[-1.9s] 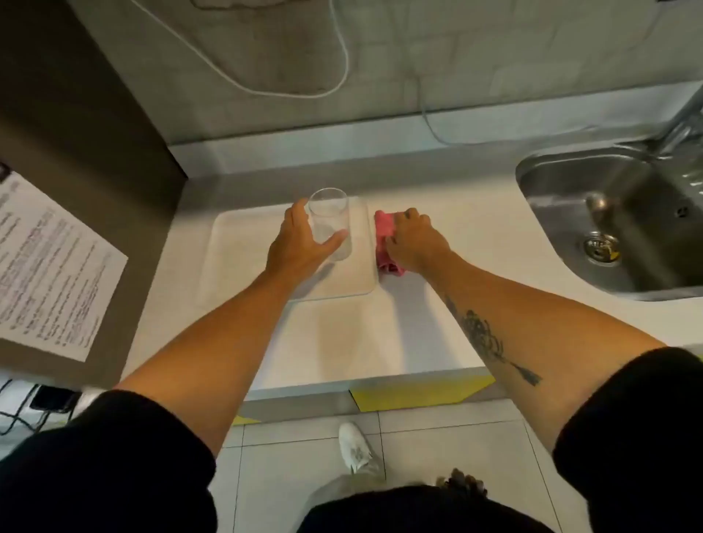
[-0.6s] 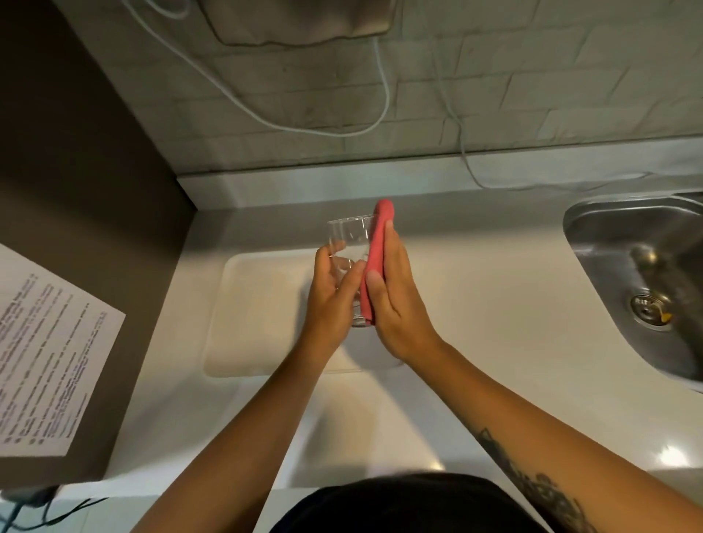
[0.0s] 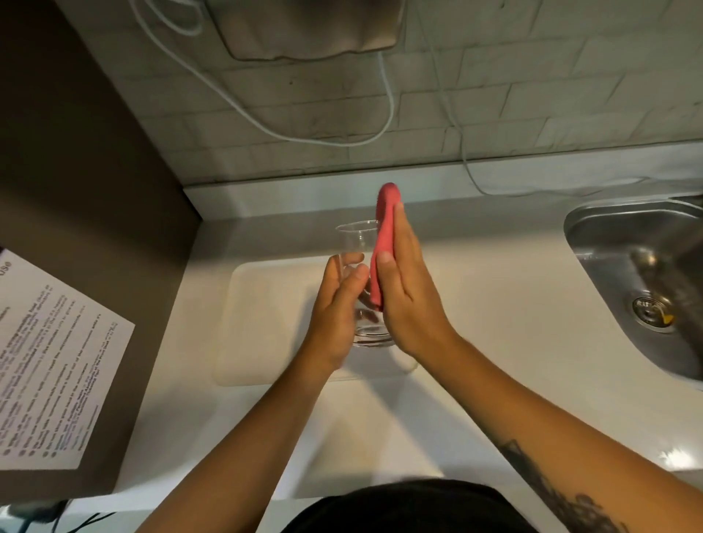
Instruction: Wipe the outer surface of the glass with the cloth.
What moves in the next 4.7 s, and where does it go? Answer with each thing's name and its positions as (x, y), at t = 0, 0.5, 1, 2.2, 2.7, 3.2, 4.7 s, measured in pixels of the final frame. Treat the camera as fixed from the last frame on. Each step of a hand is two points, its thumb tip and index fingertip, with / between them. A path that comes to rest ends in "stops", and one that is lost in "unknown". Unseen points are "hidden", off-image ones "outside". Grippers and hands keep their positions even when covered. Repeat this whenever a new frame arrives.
clear drinking glass: (365, 284) (357, 268) (372, 276) (381, 273) (374, 263) (377, 258) (386, 261)
pink cloth: (383, 242) (372, 300) (398, 246) (403, 247) (388, 265) (382, 277) (403, 251)
left hand: (363, 265)/(368, 258) (348, 251)/(355, 245) (369, 257)/(378, 259) (375, 253)/(368, 244) (367, 245)/(360, 238) (373, 245)/(363, 231) (380, 246)/(376, 231)
right hand: (384, 247)/(401, 199) (364, 305)/(384, 246) (393, 241)/(406, 201) (401, 234)/(426, 196) (383, 251)/(413, 206) (384, 254)/(381, 226) (415, 218)/(421, 187)

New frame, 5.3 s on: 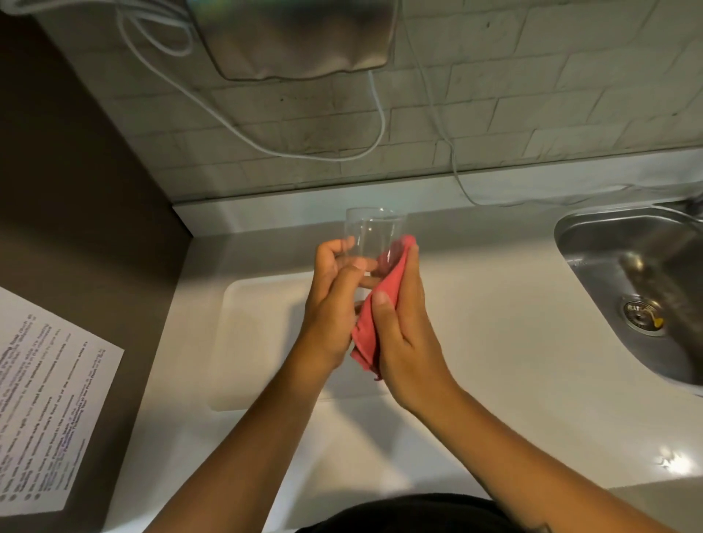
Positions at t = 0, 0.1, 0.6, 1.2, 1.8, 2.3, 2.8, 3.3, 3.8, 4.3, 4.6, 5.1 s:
clear drinking glass: (372, 273) (376, 276) (383, 276) (388, 281) (373, 279) (383, 290) (376, 280) (368, 260) (374, 265) (368, 267) (370, 281) (368, 266)
pink cloth: (377, 306) (379, 298) (397, 255) (406, 255) (381, 300) (402, 259) (391, 277) (376, 293) (392, 277) (378, 287) (382, 279) (375, 296)
left hand: (364, 259)/(366, 243) (370, 262)/(370, 248) (372, 259)/(373, 247) (384, 266)/(369, 254) (362, 260)/(360, 249) (369, 269)/(372, 265) (361, 256)/(364, 249) (353, 237)/(355, 239) (377, 254)/(349, 244) (359, 253)/(357, 248) (360, 265)/(365, 267) (349, 251)/(363, 248)
right hand: (383, 285)/(407, 237) (389, 269)/(397, 229) (404, 233)/(407, 198) (414, 235)/(424, 209) (390, 274)/(392, 232) (415, 234)/(404, 198) (397, 263)/(402, 214) (377, 276)/(385, 232) (401, 234)/(395, 222) (379, 274)/(404, 227) (387, 264)/(405, 218) (376, 289)/(397, 234)

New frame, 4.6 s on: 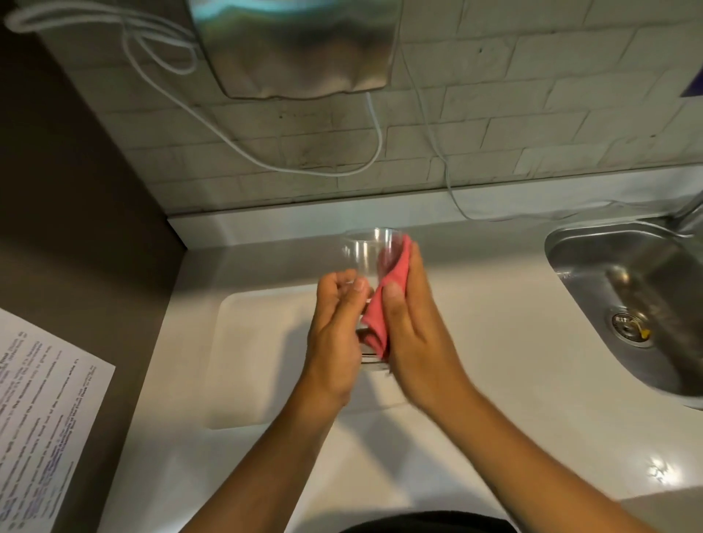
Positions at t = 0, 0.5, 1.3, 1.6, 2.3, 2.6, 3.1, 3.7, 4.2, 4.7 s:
clear drinking glass: (372, 297) (371, 282) (370, 279) (386, 290) (391, 289) (374, 271) (389, 282) (370, 252) (383, 272) (372, 277)
pink cloth: (384, 295) (379, 311) (376, 309) (401, 266) (407, 265) (388, 305) (407, 265) (380, 291) (400, 262) (388, 273)
left hand: (363, 281)/(366, 282) (352, 267)/(365, 264) (352, 260)/(359, 259) (374, 266)/(371, 261) (384, 277)/(371, 255) (367, 258)/(356, 240) (375, 265)/(372, 252) (355, 232)/(354, 229) (385, 267)/(352, 239) (363, 263)/(357, 245)
right hand: (390, 280)/(406, 234) (380, 305)/(399, 250) (377, 302)/(392, 249) (424, 245)/(408, 225) (417, 248)/(405, 215) (391, 294)/(391, 241) (418, 244)/(398, 213) (382, 280)/(378, 235) (414, 233)/(404, 210) (395, 262)/(389, 216)

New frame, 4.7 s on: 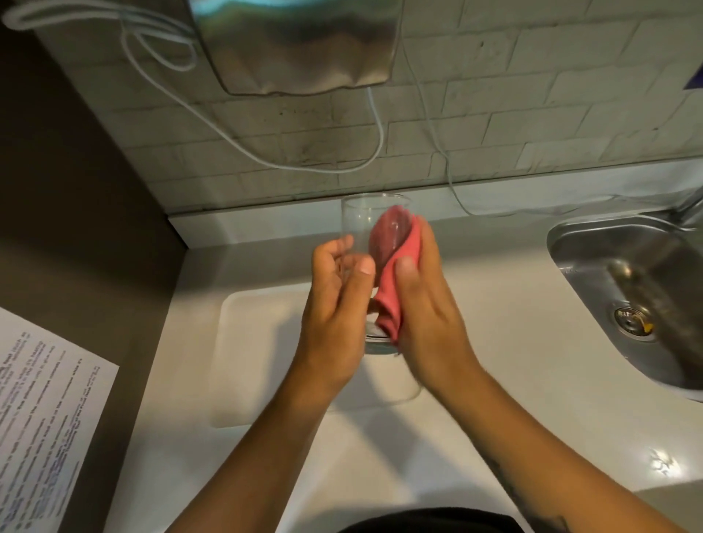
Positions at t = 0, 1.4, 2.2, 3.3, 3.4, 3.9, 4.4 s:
clear drinking glass: (377, 274) (371, 267) (378, 277) (373, 278) (374, 281) (365, 290) (356, 269)
pink cloth: (393, 269) (390, 286) (401, 267) (393, 265) (393, 256) (387, 285) (374, 289)
left hand: (368, 260)/(362, 242) (357, 250)/(359, 241) (367, 269)/(362, 238) (355, 268)/(368, 248) (356, 268)/(371, 248) (362, 280)/(352, 250) (345, 253)/(352, 246)
right hand: (400, 258)/(394, 212) (394, 272)/(396, 222) (402, 263)/(411, 203) (396, 257)/(385, 208) (410, 236)/(397, 194) (393, 283)/(399, 225) (374, 288)/(386, 228)

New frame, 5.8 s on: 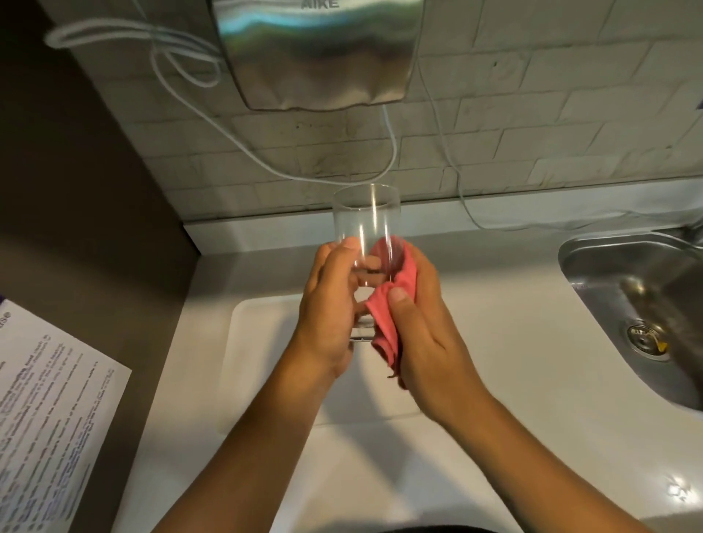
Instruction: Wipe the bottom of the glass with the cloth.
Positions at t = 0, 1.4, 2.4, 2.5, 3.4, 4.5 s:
clear drinking glass: (367, 263) (354, 253) (354, 247) (349, 251) (356, 264) (355, 257)
pink cloth: (391, 299) (398, 292) (401, 279) (408, 275) (397, 291) (402, 290)
left hand: (352, 239)/(371, 249) (375, 242)/(339, 247) (371, 239)/(335, 238) (366, 238)/(346, 240) (369, 252)/(337, 252) (359, 243)/(351, 244)
right hand: (391, 286)/(381, 240) (379, 293)/(397, 244) (374, 285)/(396, 237) (392, 280)/(398, 246) (388, 294)/(402, 240) (367, 325)/(397, 252)

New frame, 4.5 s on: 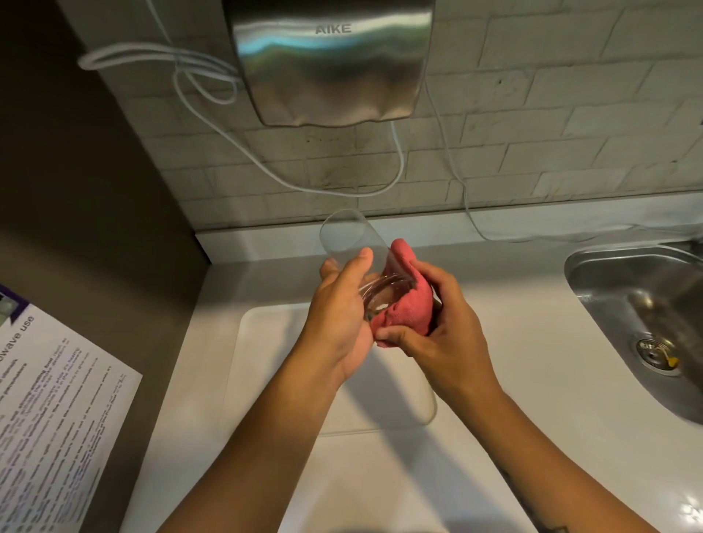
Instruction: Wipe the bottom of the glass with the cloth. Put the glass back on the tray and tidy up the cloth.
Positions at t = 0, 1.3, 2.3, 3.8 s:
clear drinking glass: (364, 267) (375, 319) (374, 335) (374, 335)
pink cloth: (409, 300) (444, 339) (456, 361) (465, 363)
left hand: (367, 254)/(359, 255) (396, 346)/(352, 285) (445, 361)/(457, 382) (461, 347)/(459, 330)
right hand: (374, 334)/(404, 263) (452, 322)/(438, 313) (474, 352)/(448, 338) (465, 356)/(466, 345)

